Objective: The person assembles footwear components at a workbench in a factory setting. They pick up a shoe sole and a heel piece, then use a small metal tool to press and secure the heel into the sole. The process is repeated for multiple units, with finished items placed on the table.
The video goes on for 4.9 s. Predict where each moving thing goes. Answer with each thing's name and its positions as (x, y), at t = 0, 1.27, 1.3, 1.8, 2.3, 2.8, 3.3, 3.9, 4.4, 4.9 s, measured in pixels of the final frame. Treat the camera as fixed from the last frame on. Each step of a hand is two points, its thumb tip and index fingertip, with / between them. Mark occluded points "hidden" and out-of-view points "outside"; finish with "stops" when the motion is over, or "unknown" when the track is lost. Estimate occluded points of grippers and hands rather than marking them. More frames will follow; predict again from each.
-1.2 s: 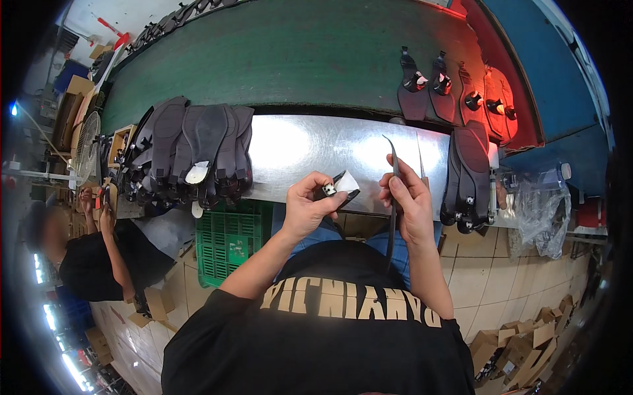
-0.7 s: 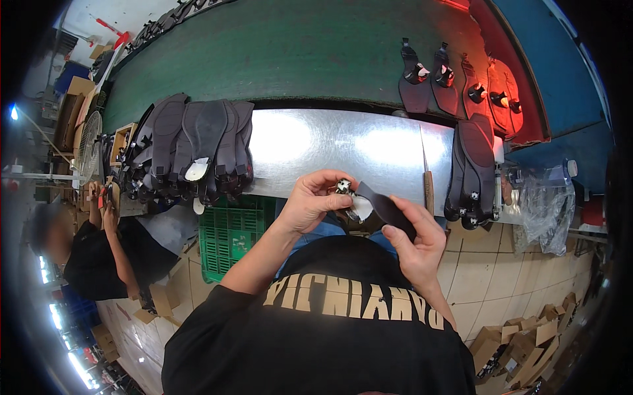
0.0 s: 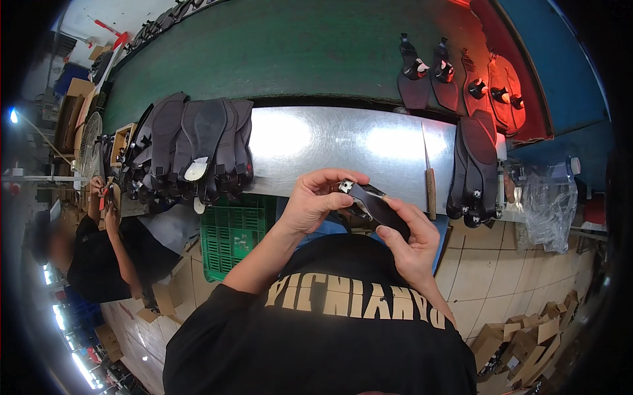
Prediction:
black shoe heel piece: (352, 197) (357, 202) (357, 202) (356, 206) (362, 201) (365, 204) (364, 200) (353, 206) (353, 215) (349, 219)
black shoe sole: (386, 214) (383, 220) (384, 220) (379, 223) (385, 217) (383, 214) (380, 217) (382, 216) (375, 222) (369, 227)
left hand: (349, 202)/(351, 180) (344, 211)/(360, 194) (343, 211)/(360, 194) (337, 214)/(361, 201) (347, 203)/(368, 182) (352, 205)/(371, 186) (356, 201)/(371, 184) (349, 187)/(366, 183) (355, 197)/(370, 199) (357, 205)/(364, 207)
right hand: (381, 228)/(388, 199) (380, 229)/(384, 203) (379, 229)/(384, 202) (374, 230)/(377, 200) (378, 219)/(377, 206) (374, 226)/(374, 214) (369, 226)/(376, 215) (379, 214)/(386, 203) (374, 216)/(385, 215) (370, 220)/(373, 217)

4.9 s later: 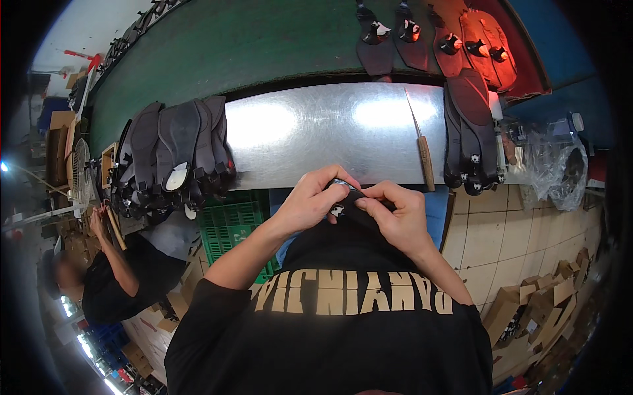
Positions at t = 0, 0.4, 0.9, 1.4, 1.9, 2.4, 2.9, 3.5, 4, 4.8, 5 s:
black shoe heel piece: (339, 202) (275, 169) (288, 159) (335, 171) (333, 175) (337, 174) (324, 179) (338, 178) (337, 184) (381, 154) (454, 171)
black shoe sole: (362, 208) (344, 153) (341, 122) (383, 119) (387, 132) (393, 150) (392, 168) (317, 100) (328, 103) (384, 86) (464, 109)
metal awl with wooden handle: (421, 139) (414, 139) (405, 139) (357, 189) (374, 182) (367, 187) (358, 197) (360, 184) (353, 200) (398, 126) (398, 126)
left hand: (346, 186)/(354, 188) (279, 150)/(284, 139) (293, 144)/(303, 138) (331, 147)/(346, 149) (329, 147)/(341, 154) (301, 135)/(342, 158) (278, 138)/(333, 166) (307, 131)/(340, 151) (301, 127)/(340, 155) (384, 111)/(395, 111) (464, 143)/(460, 133)
right hand: (362, 201)/(365, 197) (400, 128)/(398, 119) (404, 147)/(404, 126) (360, 194)/(368, 153) (371, 180)/(357, 166) (364, 185)/(350, 172) (360, 201)/(360, 197) (362, 187)/(366, 188) (349, 211)/(354, 211) (460, 130)/(458, 118) (509, 133)/(506, 132)

